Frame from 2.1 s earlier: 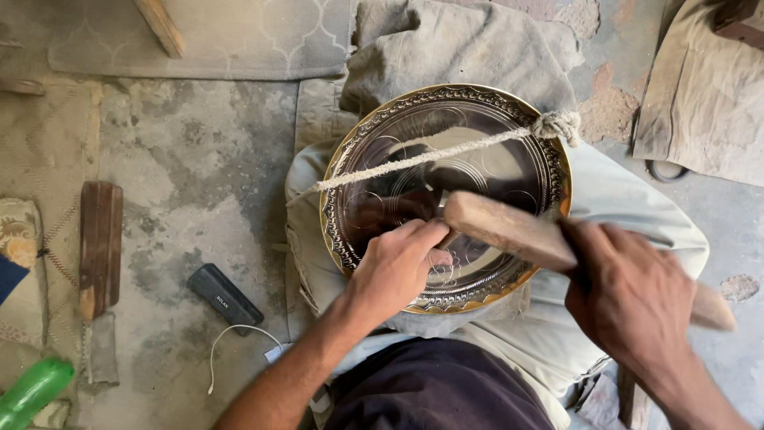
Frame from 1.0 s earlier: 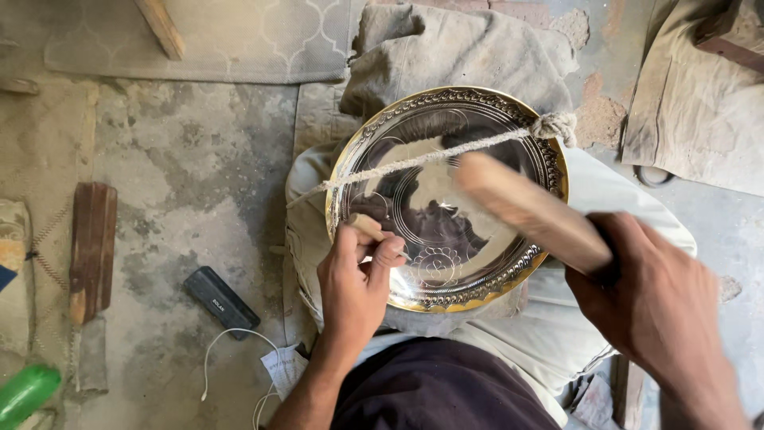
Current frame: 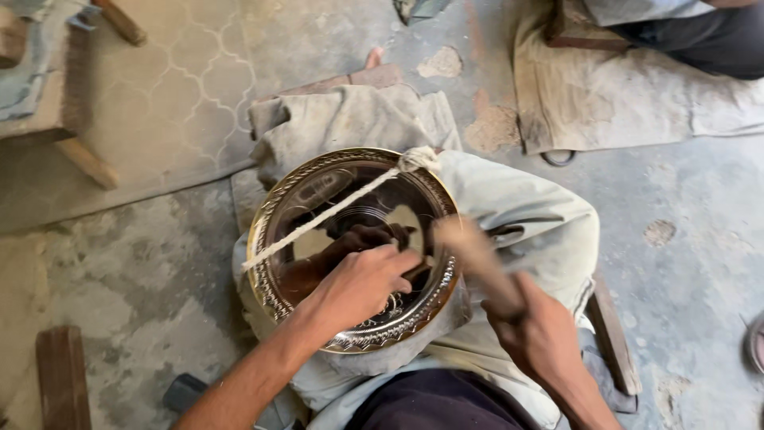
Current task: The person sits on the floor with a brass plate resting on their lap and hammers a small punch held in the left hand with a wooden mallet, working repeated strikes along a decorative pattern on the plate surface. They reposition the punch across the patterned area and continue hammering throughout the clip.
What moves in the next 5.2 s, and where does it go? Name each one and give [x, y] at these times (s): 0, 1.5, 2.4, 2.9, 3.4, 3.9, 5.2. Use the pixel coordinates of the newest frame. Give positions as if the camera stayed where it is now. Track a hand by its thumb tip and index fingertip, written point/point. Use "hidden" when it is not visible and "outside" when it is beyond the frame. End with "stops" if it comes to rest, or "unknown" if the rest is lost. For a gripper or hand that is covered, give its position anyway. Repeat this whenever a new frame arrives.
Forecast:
wooden stick mallet: [495, 284] [511, 303] [442, 235] [505, 295] [522, 326] [499, 264] [488, 245]
small engraving punch: [417, 269] [413, 273] [351, 281] [408, 276] [394, 267] [390, 272] [381, 276]
left hand: [405, 287]/[414, 264] [399, 289]/[415, 267] [371, 282]/[355, 279] [396, 289]/[404, 269] [389, 287]/[395, 266] [384, 285]/[384, 265] [386, 293]/[378, 267]
right hand: [491, 302]/[511, 287] [517, 323]/[534, 288] [469, 255]/[453, 208] [518, 312]/[519, 277] [502, 348]/[518, 318] [504, 285]/[507, 248] [502, 279]/[490, 240]

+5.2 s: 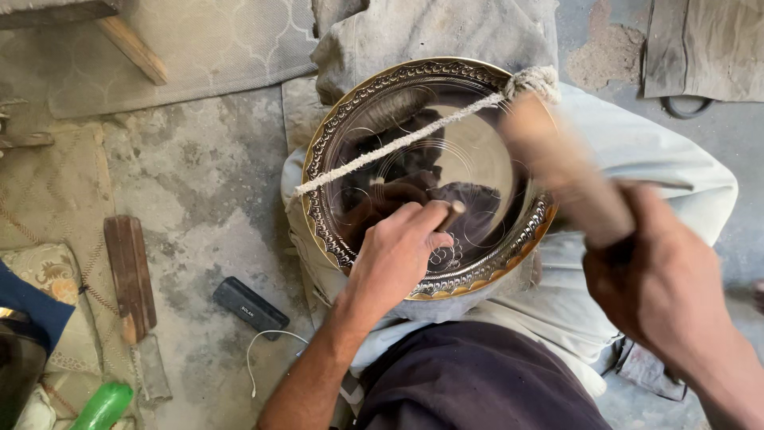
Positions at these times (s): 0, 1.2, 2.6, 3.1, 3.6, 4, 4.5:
wooden stick mallet: [591, 203] hidden hidden hidden hidden [672, 185] [510, 147]
small engraving punch: [449, 220] [389, 223] [382, 220] [384, 222] [402, 216] [421, 211] [396, 225]
left hand: [451, 240]/[447, 209] [408, 211]/[398, 204] [408, 193]/[392, 187] [408, 201]/[392, 194] [422, 223]/[404, 207] [437, 228]/[424, 194] [418, 231]/[399, 231]
right hand: [599, 247]/[596, 198] [687, 47]/[691, 26] unknown

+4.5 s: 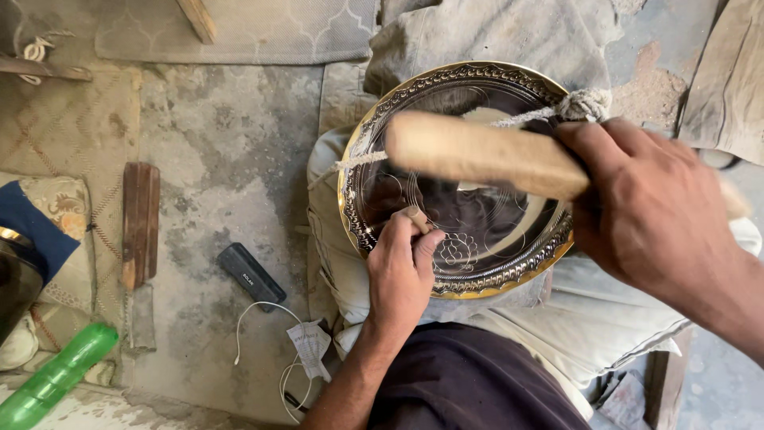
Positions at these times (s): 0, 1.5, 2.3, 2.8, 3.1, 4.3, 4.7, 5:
wooden stick mallet: [549, 167] [586, 326] [577, 238] [505, 218] [540, 190] [604, 360] [658, 356] [613, 319]
small engraving punch: [421, 222] [501, 259] [407, 246] [422, 239] [431, 234] [505, 268] [509, 277] [496, 260]
left hand: [441, 231]/[423, 228] [474, 259]/[491, 256] [436, 245]/[416, 246] [436, 247]/[414, 251] [454, 245]/[433, 239] [484, 280]/[501, 264] [477, 278]/[498, 267] [477, 269]/[491, 253]
right hand: [579, 197]/[569, 148] [568, 346]/[595, 324] [568, 291]/[603, 218] [511, 228]/[469, 163] [585, 233]/[546, 163] [584, 373]/[619, 341] [585, 357]/[634, 335] [579, 341]/[604, 300]

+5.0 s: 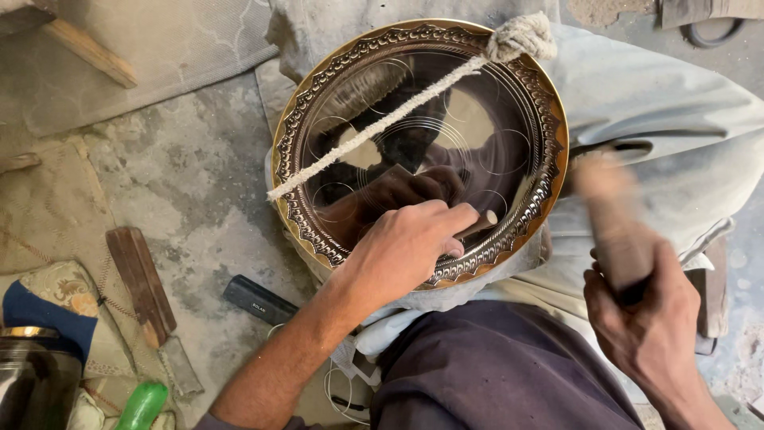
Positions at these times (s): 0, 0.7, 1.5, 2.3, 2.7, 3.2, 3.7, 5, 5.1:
wooden stick mallet: [623, 248] [521, 145] [616, 240] [641, 241] [565, 189] [514, 147] [521, 160] [626, 228] [657, 211]
small engraving punch: [476, 226] [397, 228] [487, 233] [486, 225] [443, 212] [398, 227] [419, 220] [490, 224] [491, 213]
left hand: [459, 241]/[469, 221] [426, 230]/[404, 236] [464, 246]/[482, 223] [463, 238]/[476, 219] [455, 229]/[439, 205] [429, 227]/[407, 234] [445, 226]/[421, 226] [472, 231]/[484, 216] [467, 227]/[484, 207]
right hand: [593, 281]/[609, 231] [562, 186]/[521, 90] [633, 277]/[646, 217] [608, 265]/[628, 226] [605, 213]/[589, 153] [551, 178]/[514, 97] [569, 172]/[523, 114] [633, 240]/[654, 198] [626, 229]/[638, 188]

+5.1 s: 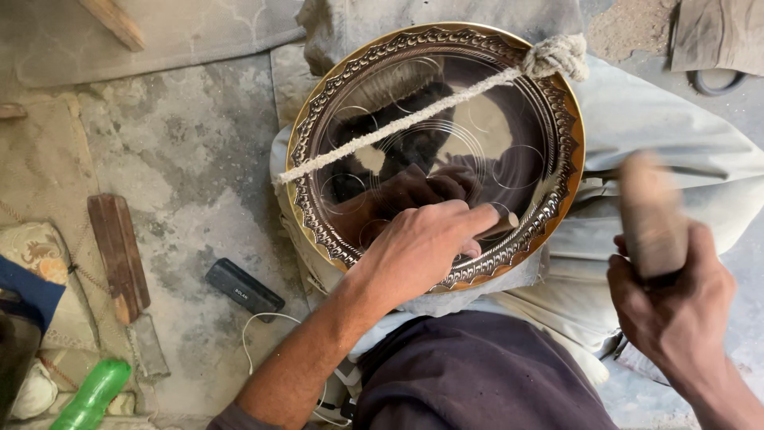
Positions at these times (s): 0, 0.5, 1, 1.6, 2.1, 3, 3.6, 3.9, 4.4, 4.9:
wooden stick mallet: [655, 245] [556, 203] [505, 191] [541, 171] [634, 227] [591, 193] [502, 181] [479, 198] [620, 201] [689, 258]
small engraving punch: [497, 227] [442, 223] [407, 239] [433, 221] [482, 212] [457, 218] [409, 234] [419, 249] [470, 214] [497, 214]
left hand: [471, 238]/[491, 220] [459, 231]/[441, 213] [439, 235]/[412, 230] [461, 233]/[437, 229] [483, 232]/[472, 208] [469, 230]/[455, 202] [441, 230]/[415, 227] [445, 235]/[426, 236] [482, 230]/[468, 203] [486, 233]/[500, 197]
right hand: [623, 259]/[640, 220] [602, 215]/[584, 158] [525, 207]/[490, 130] [598, 181]/[557, 127] [654, 249]/[652, 199] [626, 206]/[598, 157] [556, 192]/[492, 124] [537, 191]/[496, 143] [668, 222]/[649, 171] [667, 274]/[702, 240]

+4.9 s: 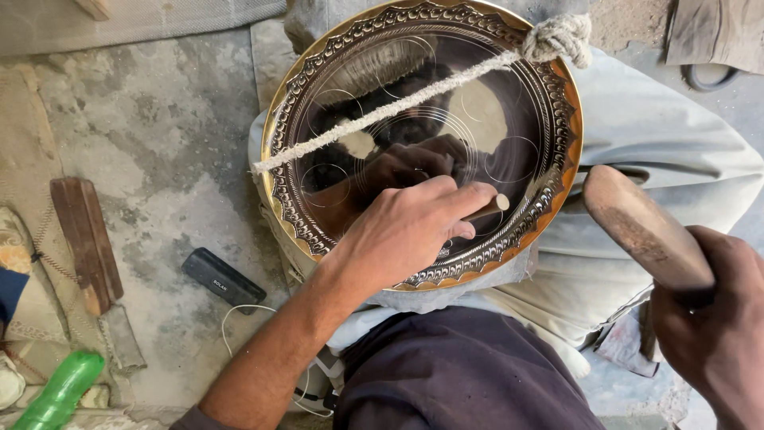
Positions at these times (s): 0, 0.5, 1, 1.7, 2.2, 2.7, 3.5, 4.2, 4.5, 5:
wooden stick mallet: [674, 257] [607, 192] [485, 191] [464, 201] [560, 175] [551, 170] [685, 218] [717, 356] [720, 360] [689, 279]
small engraving punch: [486, 209] [452, 204] [401, 229] [396, 224] [392, 220] [337, 227] [236, 238] [362, 265] [326, 257] [393, 236]
round engraved brass plate: [421, 143] [421, 143] [421, 143] [421, 143] [421, 143] [421, 143] [421, 143] [420, 136] [414, 142] [412, 159]
left hand: [473, 228]/[490, 192] [457, 217]/[455, 186] [425, 227]/[407, 224] [429, 223]/[409, 227] [430, 211]/[405, 208] [436, 215]/[416, 206] [270, 228]/[250, 219] [370, 243]/[362, 231] [348, 261]/[341, 248] [416, 253]/[403, 223]
right hand: [653, 272]/[689, 239] [627, 223]/[624, 160] [537, 209]/[515, 149] [515, 182]/[482, 145] [609, 185]/[566, 115] [587, 178]/[552, 126] [631, 253]/[679, 230] [644, 352]/[674, 346] [632, 357]/[649, 344] [626, 289]/[654, 281]

